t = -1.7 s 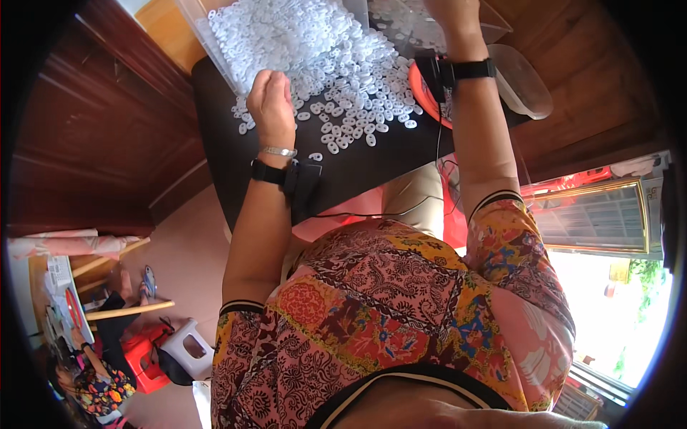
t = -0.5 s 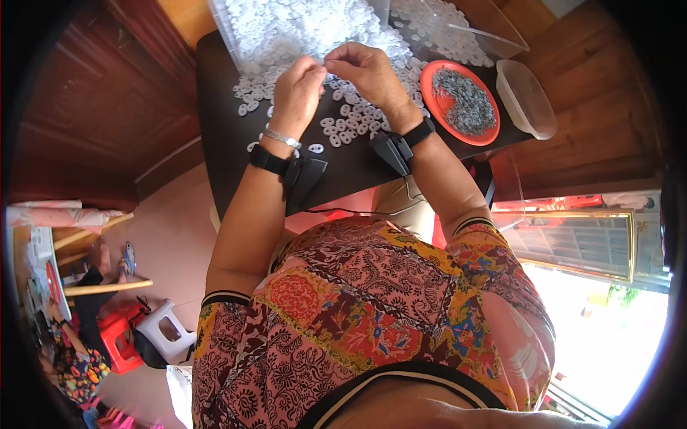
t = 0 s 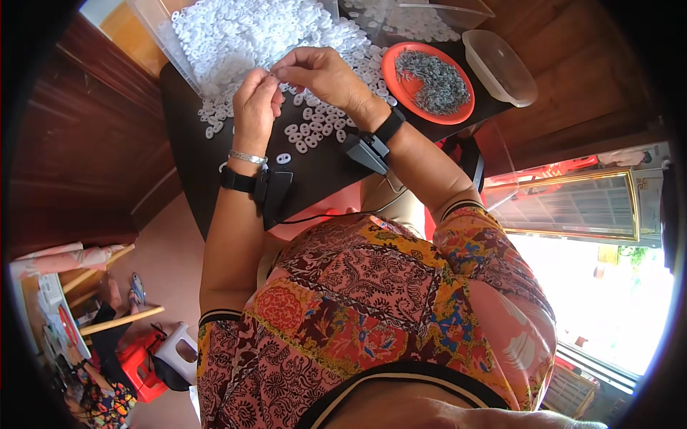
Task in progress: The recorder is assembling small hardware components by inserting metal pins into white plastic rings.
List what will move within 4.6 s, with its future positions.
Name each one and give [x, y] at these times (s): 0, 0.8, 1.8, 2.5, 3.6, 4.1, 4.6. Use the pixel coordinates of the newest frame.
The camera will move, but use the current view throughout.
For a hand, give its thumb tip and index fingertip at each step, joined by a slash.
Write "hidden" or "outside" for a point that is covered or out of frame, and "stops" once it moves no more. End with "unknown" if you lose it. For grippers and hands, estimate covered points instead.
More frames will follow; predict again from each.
orange plate of metal pins: [427, 83] [427, 83] [420, 83] [397, 83] [353, 86] stops
white oval plastic ring: [270, 74] [279, 82] [283, 82] [281, 82] hidden [246, 141] [268, 145]
left hand: [274, 75]/[278, 85] [276, 80]/[280, 87] [279, 81]/[282, 91] [278, 81]/[281, 91] [251, 69]/[257, 75] [235, 142]/[247, 142] [264, 146]/[272, 149]
right hand: [278, 73]/[276, 75] [404, 77]/[408, 71] [459, 79]/[466, 75] [437, 92]/[446, 83] [342, 137]/[348, 130] [341, 135]/[339, 127] [314, 122]/[312, 116]

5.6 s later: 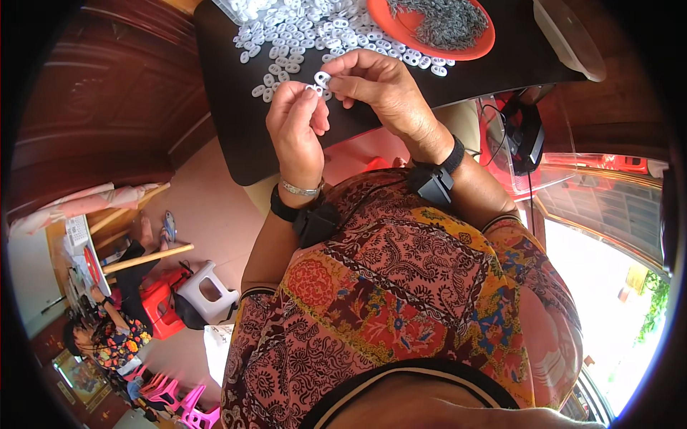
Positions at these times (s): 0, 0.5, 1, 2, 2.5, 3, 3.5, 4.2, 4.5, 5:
white oval plastic ring: [313, 91] [296, 91] [284, 93] [291, 92] [284, 92] [284, 92] [298, 84] [303, 95] stops
white oval plastic ring: [323, 79] [337, 65] [336, 76] [334, 99] stops
left hand: [306, 90]/[314, 96] [288, 94]/[296, 97] [277, 96]/[286, 99] [285, 93]/[294, 97] [278, 94]/[288, 98] [278, 96]/[288, 99] [291, 84]/[301, 89] [298, 92]/[308, 100] [301, 94]/[307, 104] [307, 97]/[308, 106]
right hand: [334, 85]/[325, 72] [349, 72]/[341, 63] [378, 56]/[374, 45] [422, 21]/[418, 18] [411, 14]/[412, 11] [421, 2]/[422, 1] [339, 53]/[344, 57] [321, 83]/[327, 84] [322, 90]/[327, 85] [317, 97]/[328, 90]

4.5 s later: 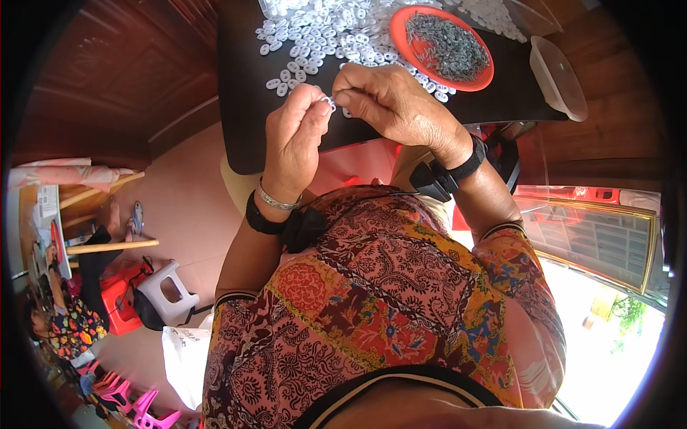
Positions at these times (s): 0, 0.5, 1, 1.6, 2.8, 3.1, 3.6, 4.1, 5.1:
white oval plastic ring: [327, 104] [326, 103] [311, 86] [304, 91] [323, 91] [323, 92] [324, 94] stops
white oval plastic ring: [347, 113] [347, 113] [347, 113] [350, 110] [337, 73] [333, 75] [335, 77] stops
small metal pin: [332, 100] [329, 100] hidden hidden [329, 85] [328, 86] [329, 87] stops
left hand: [325, 100]/[325, 111] [328, 104]/[324, 114] [306, 87]/[316, 95] [295, 91]/[305, 97] [320, 90]/[322, 102] [319, 91]/[322, 102] [319, 93]/[322, 103] stops
right hand: [343, 101]/[348, 98] [339, 106]/[349, 102] [356, 69]/[354, 71] [359, 109]/[355, 101] [347, 74]/[342, 68] [343, 79]/[340, 70] [343, 80]/[340, 71] [343, 80]/[341, 71] [348, 79]/[341, 75]

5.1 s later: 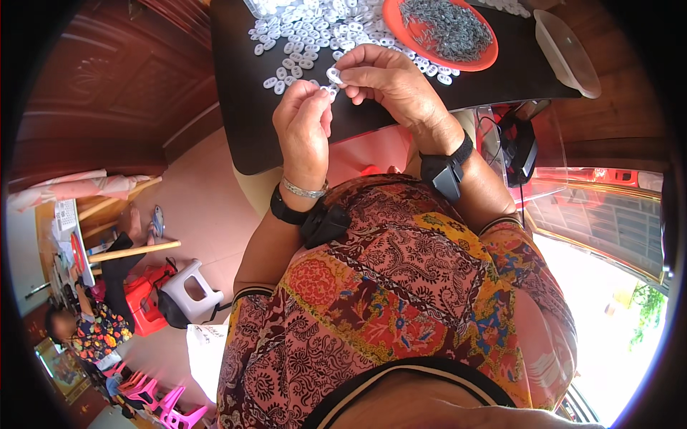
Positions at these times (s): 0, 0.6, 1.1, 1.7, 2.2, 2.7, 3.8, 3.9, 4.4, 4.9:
white oval plastic ring: [327, 93] [325, 94] [324, 93] [333, 106] hidden hidden [332, 115] [333, 115] [341, 104] [334, 123]
white oval plastic ring: [335, 76] [332, 77] [328, 81] [336, 96] [330, 93] [330, 91] [335, 102] [336, 102] [342, 91] [336, 112]
left hand: [323, 91]/[327, 100] [319, 92]/[325, 104] [320, 89]/[326, 97] [321, 84]/[328, 102] [314, 82]/[326, 96] [317, 84]/[327, 96] [324, 92]/[327, 112] [324, 93]/[327, 113] [339, 100]/[340, 93] [335, 128]/[326, 106]
right hand: [345, 73]/[338, 70] [343, 78]/[339, 72] [334, 92]/[331, 77] [342, 113]/[334, 90] [335, 105]/[330, 88] [336, 109]/[330, 92] [341, 116]/[330, 96] [341, 117]/[330, 97] [352, 105]/[339, 86] [351, 127]/[333, 106]

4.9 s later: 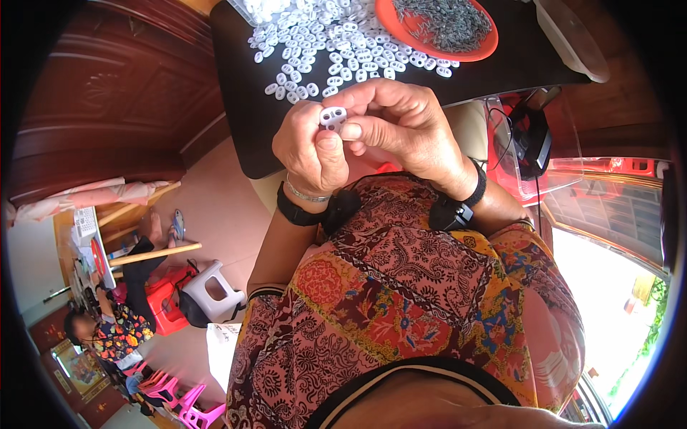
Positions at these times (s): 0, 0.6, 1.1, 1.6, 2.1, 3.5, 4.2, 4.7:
left hand: [333, 130]/[325, 109] [322, 130]/[326, 118] [312, 110]/[315, 113] [300, 114]/[304, 117] [295, 104]/[298, 111] [299, 59]/[294, 59] [310, 76]/[305, 81] [317, 79]/[313, 85]

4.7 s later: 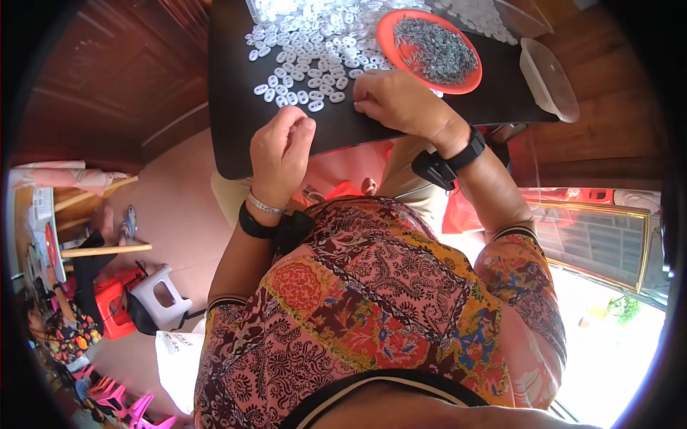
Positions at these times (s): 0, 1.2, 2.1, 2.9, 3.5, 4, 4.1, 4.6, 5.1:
left hand: [311, 121]/[304, 127] [334, 115]/[335, 121] [328, 116]/[331, 125] [325, 113]/[331, 124] [327, 112]/[334, 123] [329, 116]/[335, 127] [331, 117]/[336, 127] [334, 117]/[338, 127] [339, 121]/[339, 132]
right hand: [361, 103]/[362, 95] [343, 113]/[340, 110] [415, 50]/[410, 47] [412, 33]/[409, 30] [348, 91]/[353, 103] [343, 106]/[341, 108] [344, 107]/[343, 109] [347, 112]/[347, 110] [350, 113]/[354, 108]

